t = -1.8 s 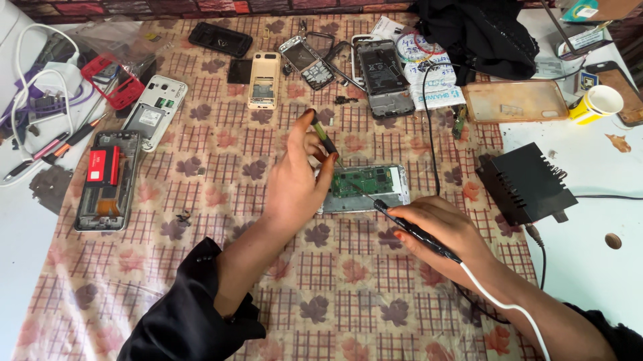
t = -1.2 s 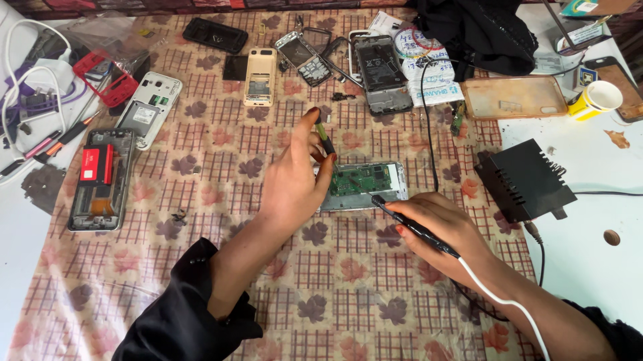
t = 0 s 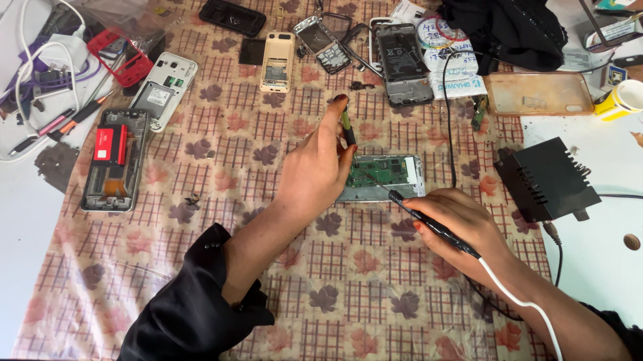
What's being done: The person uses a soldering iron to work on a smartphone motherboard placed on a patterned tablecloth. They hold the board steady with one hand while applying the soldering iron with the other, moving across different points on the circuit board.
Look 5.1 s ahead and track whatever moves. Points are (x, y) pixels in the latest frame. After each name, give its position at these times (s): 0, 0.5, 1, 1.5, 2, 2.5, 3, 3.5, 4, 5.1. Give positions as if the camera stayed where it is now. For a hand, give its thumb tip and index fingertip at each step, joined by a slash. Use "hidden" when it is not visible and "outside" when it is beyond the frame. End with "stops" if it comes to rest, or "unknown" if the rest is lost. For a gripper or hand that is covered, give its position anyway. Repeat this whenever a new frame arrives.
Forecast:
left hand: (351, 150)/(335, 99) (353, 150)/(341, 99) (353, 151)/(343, 103) (353, 154)/(345, 108) (354, 153)/(347, 108) (354, 155)/(344, 107) (354, 156)/(347, 114) stops

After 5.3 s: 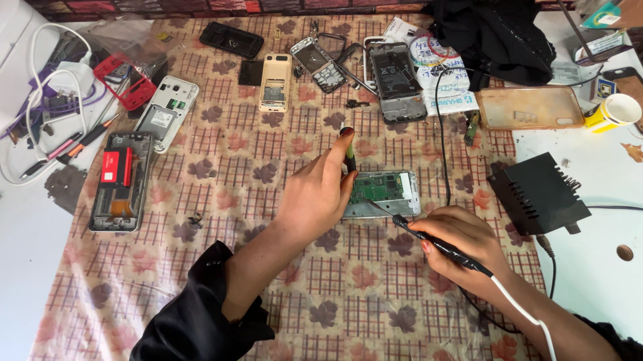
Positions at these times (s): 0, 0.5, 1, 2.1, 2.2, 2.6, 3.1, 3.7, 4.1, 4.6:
black soldering iron with white cord: (438, 244) (441, 238) (433, 241) (440, 239) (440, 239) (443, 239) (447, 238) (453, 238) (442, 239) (443, 237)
right hand: (422, 243)/(417, 225) (425, 238)/(418, 222) (420, 246)/(412, 226) (425, 240)/(418, 224) (425, 239)/(418, 224) (428, 237)/(422, 222) (429, 237)/(424, 222) (433, 234)/(428, 220) (426, 238)/(419, 224) (427, 237)/(420, 222)

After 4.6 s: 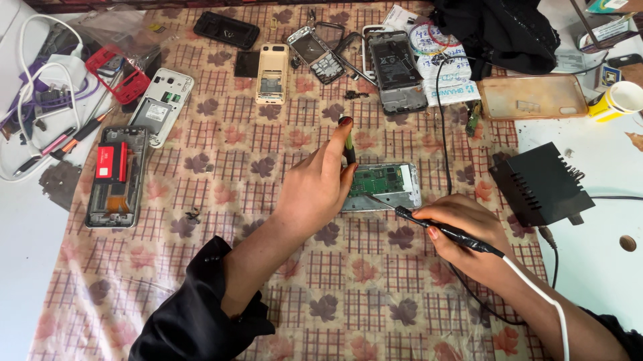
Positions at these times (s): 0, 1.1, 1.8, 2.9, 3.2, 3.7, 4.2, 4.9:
black soldering iron with white cord: (444, 230) (458, 222) stops
green and black screwdriver: (349, 148) (353, 152) (360, 161) stops
left hand: (352, 167)/(343, 122) (355, 168)/(349, 127) (362, 175)/(358, 138) (363, 176)/(357, 134) stops
right hand: (427, 229)/(420, 214) (439, 222)/(433, 208) stops

